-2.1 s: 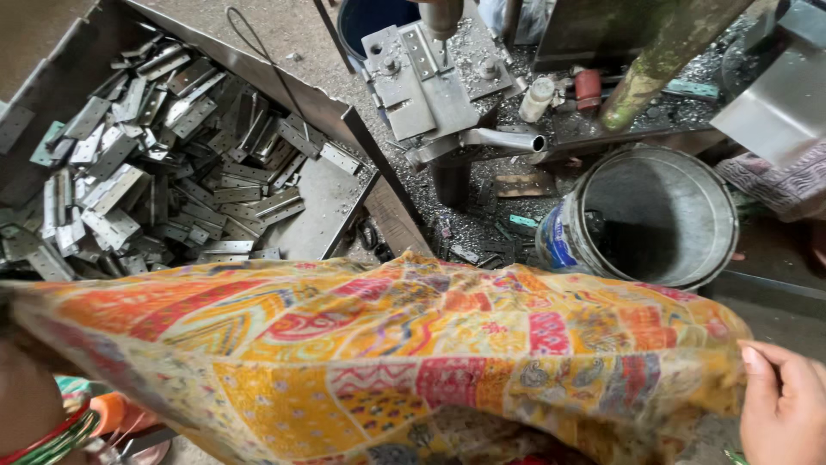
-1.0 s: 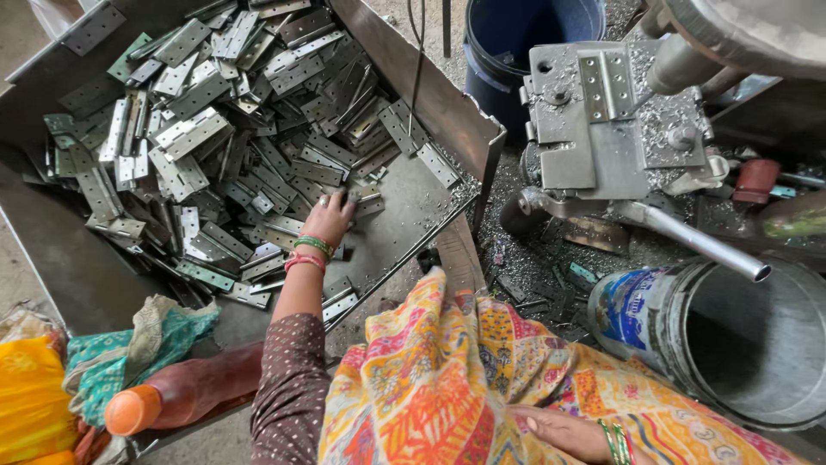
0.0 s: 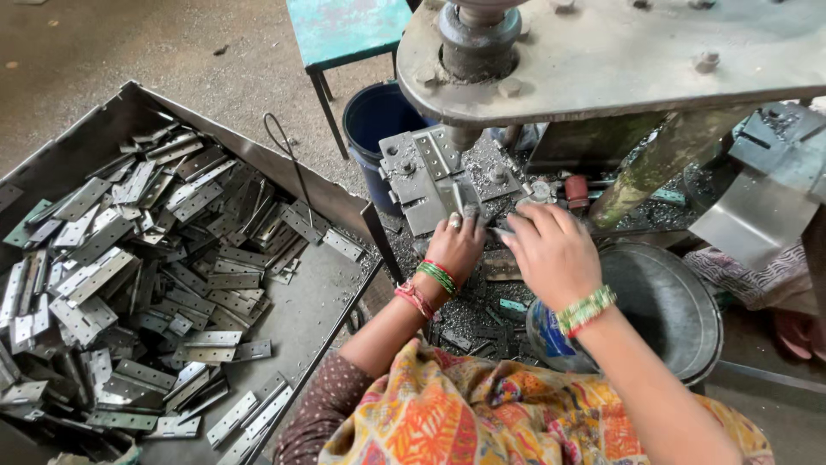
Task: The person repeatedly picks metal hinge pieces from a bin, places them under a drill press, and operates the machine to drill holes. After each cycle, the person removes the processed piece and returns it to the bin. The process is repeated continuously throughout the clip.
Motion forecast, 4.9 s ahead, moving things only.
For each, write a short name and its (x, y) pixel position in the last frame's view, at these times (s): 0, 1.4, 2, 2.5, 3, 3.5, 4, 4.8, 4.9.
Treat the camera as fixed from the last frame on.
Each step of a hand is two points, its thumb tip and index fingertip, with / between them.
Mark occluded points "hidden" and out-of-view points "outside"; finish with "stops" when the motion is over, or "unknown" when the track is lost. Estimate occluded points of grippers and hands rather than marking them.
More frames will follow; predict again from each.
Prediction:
drill press lever handle: (514, 239) (516, 285) (520, 279) (523, 290) (516, 268) (514, 268) (517, 275) (512, 291) (513, 292)
steel hinge: (436, 154) (428, 135) hidden hidden hidden hidden hidden hidden hidden
steel hinge: (458, 196) (448, 174) (439, 162) (440, 159) (496, 235) (444, 191) (456, 191) stops
left hand: (474, 235)/(475, 219) (453, 208)/(449, 202) (447, 196)/(444, 196) (452, 197)/(447, 196) (485, 241)/(480, 234) (460, 217)/(433, 192) (471, 217)/(453, 211) (465, 221)/(454, 218) (465, 221)/(454, 221)
right hand: (506, 246)/(514, 228) (545, 308)/(546, 301) (547, 302)/(545, 285) (539, 313)/(546, 296) (534, 279)/(542, 277) (530, 286)/(542, 281) (538, 295)/(543, 288) (526, 327)/(534, 293) (529, 322)/(538, 290)

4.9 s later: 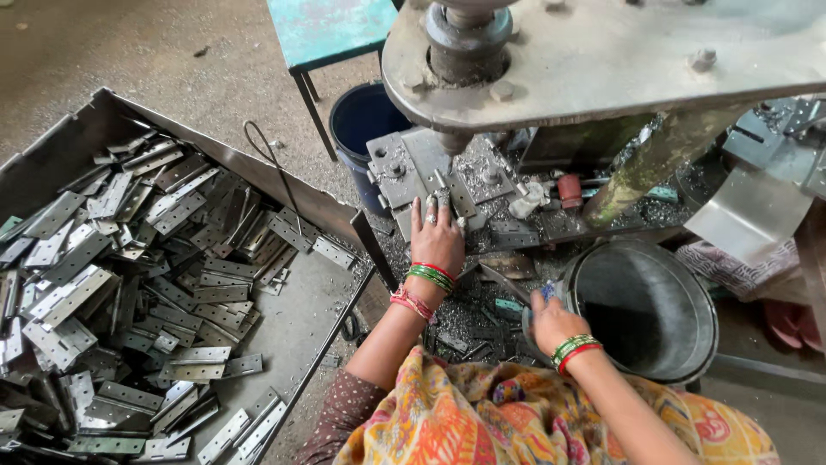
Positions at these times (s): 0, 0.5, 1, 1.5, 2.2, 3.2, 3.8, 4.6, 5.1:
drill press lever handle: (511, 287) (508, 280) (513, 276) (509, 284) (519, 271) (519, 269) (515, 269) stops
steel hinge: (448, 191) (436, 173) (425, 157) stops
steel hinge: hidden hidden hidden hidden hidden (256, 239) (379, 231) (452, 198) (449, 201)
left hand: (460, 221)/(448, 221) (452, 206)/(441, 206) (446, 198)/(437, 199) (448, 199)/(440, 200) (408, 211)/(406, 199) (263, 256)/(258, 242) (353, 257)/(344, 238) (468, 226)/(449, 208) (478, 222)/(448, 211)
right hand: (529, 319)/(536, 286) (529, 327)/(537, 287) (525, 317)/(535, 277) (519, 331)/(531, 284) (532, 299)/(543, 284) (535, 292)/(552, 285) (532, 290)/(547, 288) (532, 289)/(542, 284) (543, 288)/(543, 283)

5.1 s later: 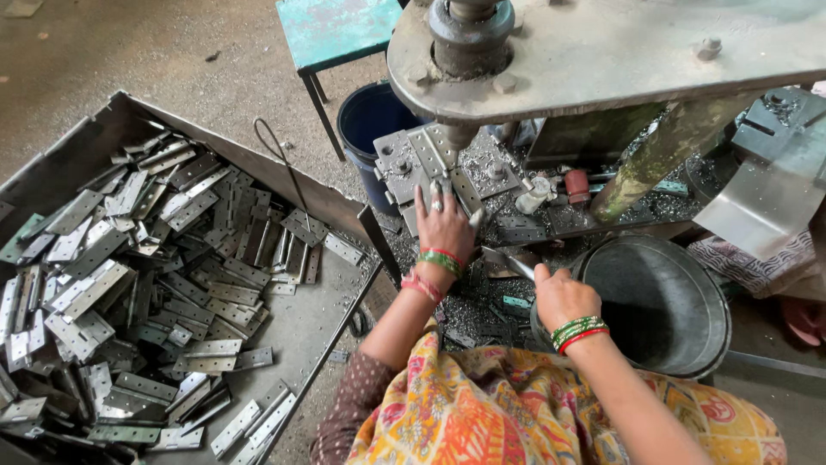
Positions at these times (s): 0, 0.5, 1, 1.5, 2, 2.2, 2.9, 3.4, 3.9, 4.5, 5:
drill press lever handle: (519, 267) (520, 264) (516, 268) (515, 260) (519, 268) (513, 285) (510, 280) (514, 286) (520, 265) (519, 269) (516, 273)
steel hinge: (432, 150) (422, 132) hidden hidden hidden hidden hidden hidden hidden hidden hidden
steel hinge: (454, 194) (443, 172) (452, 191) (455, 185) (453, 182) (448, 173) (434, 159) (434, 150) (484, 231) (439, 194) (453, 192)
left hand: (483, 215)/(453, 205) (464, 204)/(450, 208) (468, 211)/(451, 213) (467, 215)/(453, 212) (464, 210)/(457, 207) (455, 204)/(448, 200) (445, 199)/(440, 198) (444, 188)/(440, 191) (482, 250)/(476, 245) (444, 219)/(429, 200) (470, 216)/(450, 208)
right hand: (548, 282)/(548, 277) (547, 280)/(547, 275) (545, 287)/(546, 282) (544, 286)/(547, 278) (534, 303)/(546, 283) (535, 312)/(539, 288) (529, 326)/(537, 286) (529, 329)/(537, 289) (528, 293)/(541, 278) (532, 295)/(546, 283) (535, 303)/(545, 286)

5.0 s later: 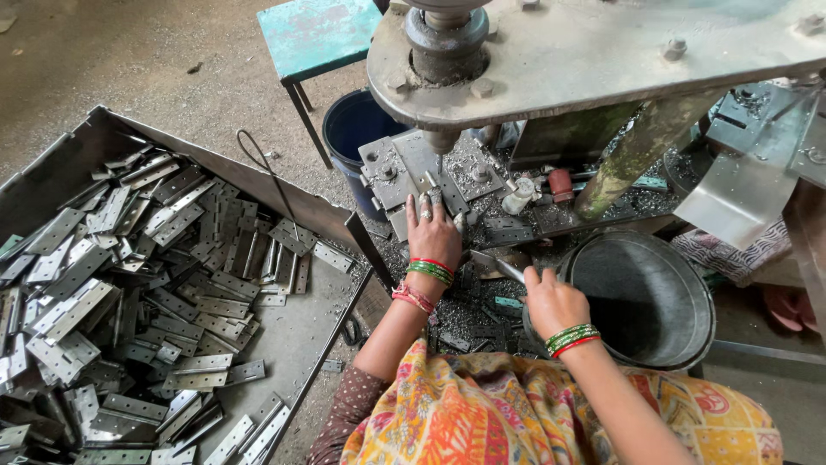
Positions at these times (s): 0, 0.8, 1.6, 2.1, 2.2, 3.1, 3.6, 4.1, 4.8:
steel hinge: (441, 192) (431, 172) (423, 163) (420, 150) (421, 147) (418, 157) (418, 157) (418, 157) (411, 151)
steel hinge: hidden hidden hidden hidden hidden (300, 258) (303, 247) (447, 208) (437, 193)
left hand: (459, 216)/(439, 209) (448, 205)/(435, 201) (441, 200)/(430, 203) (438, 185)/(431, 188) (436, 186)/(432, 190) (306, 271)/(303, 271) (310, 262)/(302, 258) (473, 249)/(440, 220) (452, 228)/(438, 215)
right hand: (528, 299)/(537, 282) (523, 317)/(530, 283) (531, 295)/(532, 277) (527, 305)/(538, 276) (530, 301)/(536, 277) (528, 291)/(545, 276) (526, 299)/(540, 284) (524, 303)/(539, 285) (525, 321)/(537, 293)

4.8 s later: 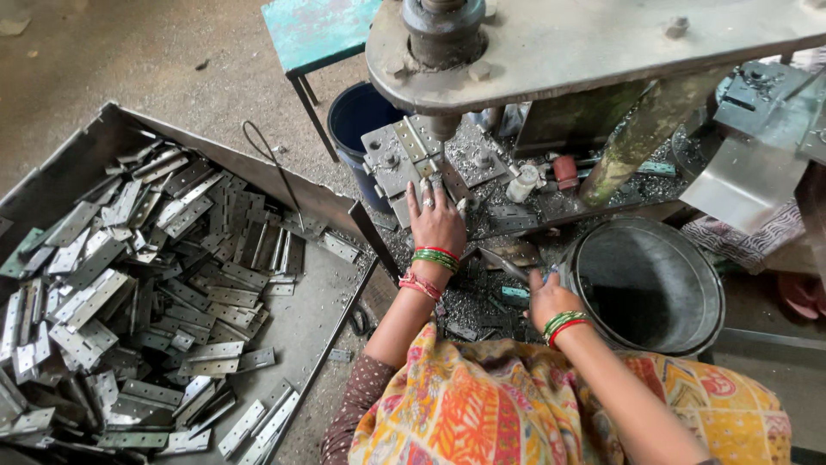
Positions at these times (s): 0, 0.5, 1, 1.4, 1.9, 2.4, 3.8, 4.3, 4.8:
steel hinge: (441, 180) (440, 178) (435, 170) (427, 160) (418, 144) (439, 182) (439, 183) (439, 171) (432, 159)
left hand: (456, 214)/(443, 201) (453, 209)/(442, 201) (444, 199)/(436, 190) (434, 187)/(429, 181) (431, 184)/(428, 182) (455, 218)/(450, 210) (455, 211)/(440, 196) (451, 194)/(439, 187) (440, 187)/(435, 184)

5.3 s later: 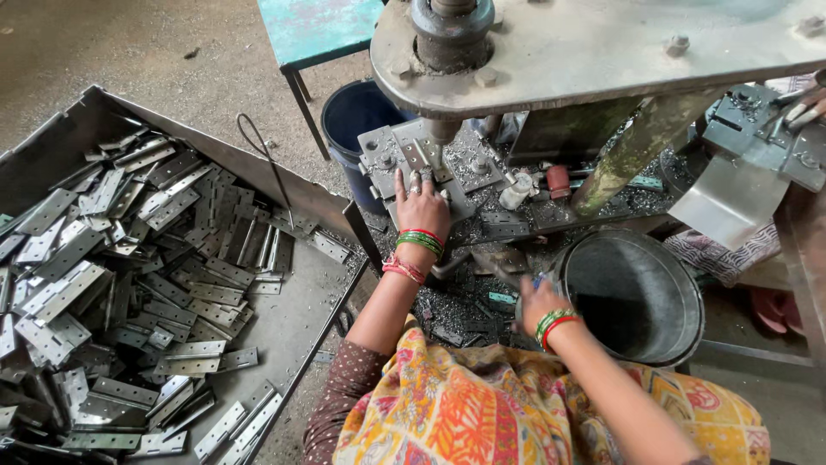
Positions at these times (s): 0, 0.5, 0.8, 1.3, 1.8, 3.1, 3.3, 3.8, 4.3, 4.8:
steel hinge: (425, 159) (422, 147) (427, 150) (427, 150) (427, 150) (427, 150) (427, 150) (421, 147) stops
steel hinge: hidden hidden hidden hidden (238, 227) (457, 201) (458, 199) (450, 188) (448, 182) (443, 180)
left hand: (439, 198)/(432, 199) (437, 184)/(430, 181) (429, 198)/(427, 189) (264, 240)/(244, 226) (248, 242)/(236, 224) (473, 233)/(456, 219) (467, 231)/(455, 217) (452, 219)/(445, 209) (453, 213)/(445, 203) (452, 209)/(446, 204)
right hand: (513, 326)/(523, 275) (521, 312)/(531, 272) (523, 321)/(537, 285) (519, 301)/(535, 273) (520, 302)/(536, 276) (542, 282)/(540, 270) (543, 277)/(540, 266) (537, 280)/(535, 259) (524, 304)/(539, 282) (533, 321)/(535, 283)

